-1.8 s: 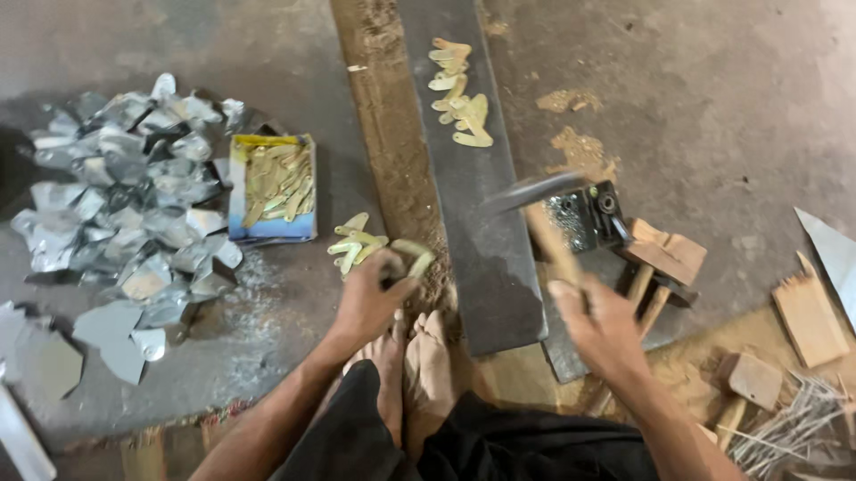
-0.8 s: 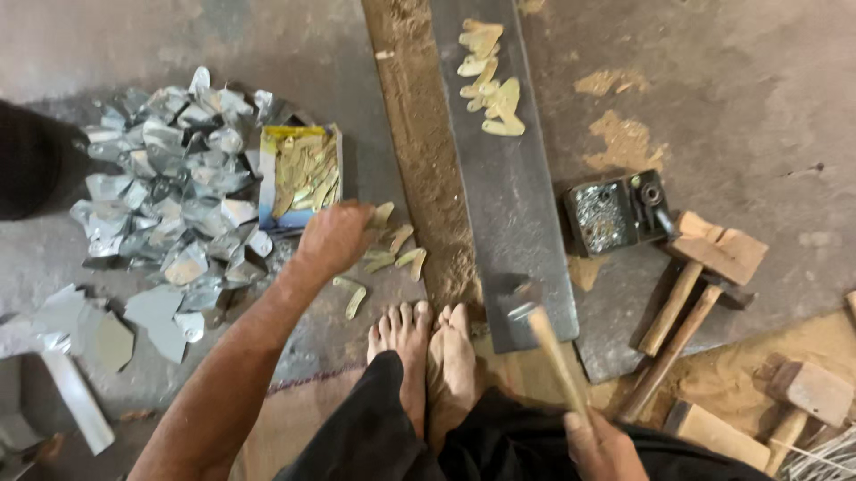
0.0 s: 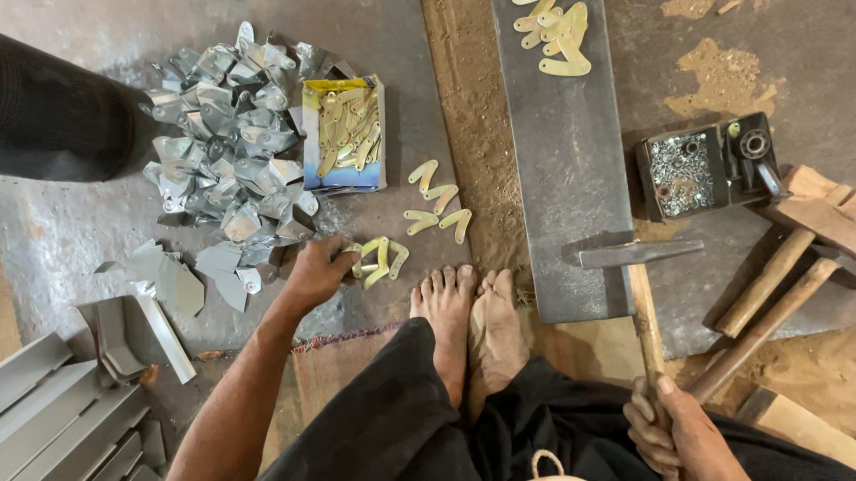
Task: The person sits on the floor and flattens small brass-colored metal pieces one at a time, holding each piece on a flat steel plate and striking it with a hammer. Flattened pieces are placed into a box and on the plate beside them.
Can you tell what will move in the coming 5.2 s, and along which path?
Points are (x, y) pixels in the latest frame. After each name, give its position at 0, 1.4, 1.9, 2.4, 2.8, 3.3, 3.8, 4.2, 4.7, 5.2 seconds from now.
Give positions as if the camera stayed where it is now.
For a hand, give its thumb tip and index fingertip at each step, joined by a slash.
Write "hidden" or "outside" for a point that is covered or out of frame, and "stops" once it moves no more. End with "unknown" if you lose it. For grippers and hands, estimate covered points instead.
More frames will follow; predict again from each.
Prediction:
steel hammer with wooden handle: (645, 314) (619, 311) stops
blue and yellow cardboard box of brass pieces: (342, 134) (340, 126) (339, 101) stops
small bunch of brass pieces: (372, 258) (377, 257) (377, 257) (390, 248) (381, 251) (379, 256) (379, 253) (384, 255) (381, 253) (377, 262)
left hand: (367, 246)/(363, 251) (372, 169)/(372, 168) (386, 206)/(380, 190) (400, 252)/(389, 235) (372, 249)/(351, 221) (370, 269)/(340, 247) (371, 268)/(345, 230) (371, 265)/(357, 239) (364, 256)/(359, 242) (469, 311)/(492, 271)
right hand: (659, 371)/(649, 416) (679, 320)/(678, 340) (717, 131)/(716, 92) (681, 165)/(698, 140) (689, 163)/(693, 163) (550, 204)/(547, 195) (597, 197)/(592, 190) (596, 259)/(592, 246) (593, 262)/(587, 256) (530, 284)/(520, 282)

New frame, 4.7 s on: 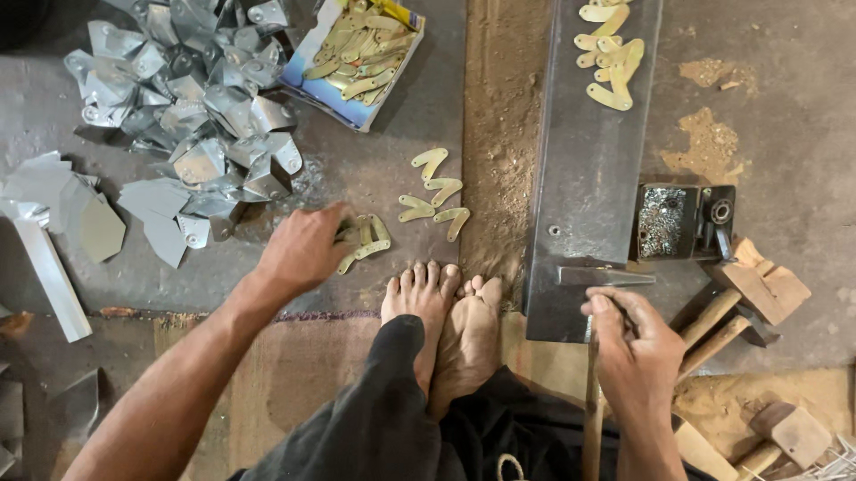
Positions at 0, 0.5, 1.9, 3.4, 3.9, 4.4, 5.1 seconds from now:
steel hammer with wooden handle: (594, 347) (594, 347) (676, 335) (608, 340) (610, 345) (611, 347) (645, 332)
V-shaped brass piece: hidden (509, 312) (546, 224) (320, 211) stops
V-shaped brass piece: hidden hidden hidden hidden hidden (465, 231) (538, 222)
left hand: (349, 237)/(344, 220) (486, 330)/(525, 295) (536, 213)/(525, 216) (374, 250)/(349, 224) (388, 265)/(374, 246) (456, 240)/(448, 229) (527, 214)/(522, 213)
right hand: (598, 299)/(590, 290) (532, 307)/(517, 301) (654, 417)/(665, 415) (594, 398)/(597, 390) (597, 404)/(598, 398) (599, 410)/(598, 397) (645, 418)/(646, 423)

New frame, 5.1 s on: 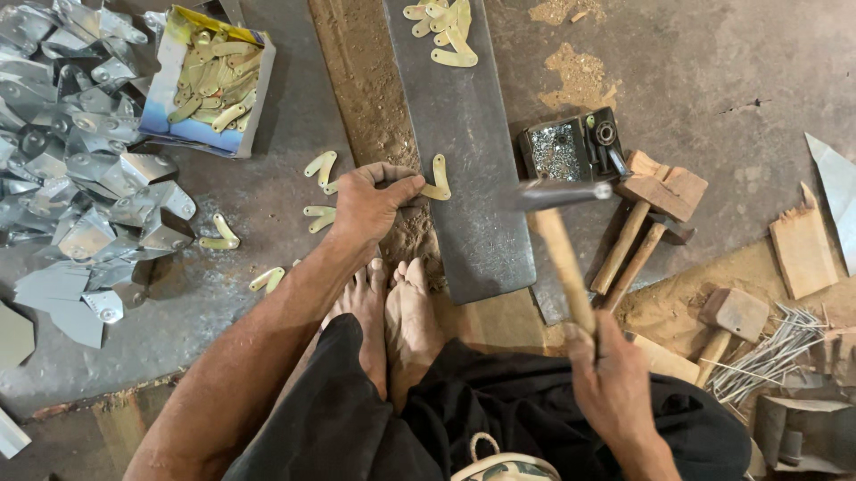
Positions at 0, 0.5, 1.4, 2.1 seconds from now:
steel hammer with wooden handle: (559, 254) (566, 223) (527, 276) (521, 280)
V-shaped brass piece: (439, 184) (440, 182) (222, 229) (222, 229)
V-shaped brass piece: (269, 279) (269, 279) (269, 279) (339, 215)
left hand: (418, 179)/(416, 180) (420, 178)/(416, 179) (245, 274)/(222, 256) (336, 233)/(322, 218)
right hand: (579, 331)/(584, 336) (564, 296)/(576, 289) (535, 331)/(529, 357) (530, 336)/(531, 364)

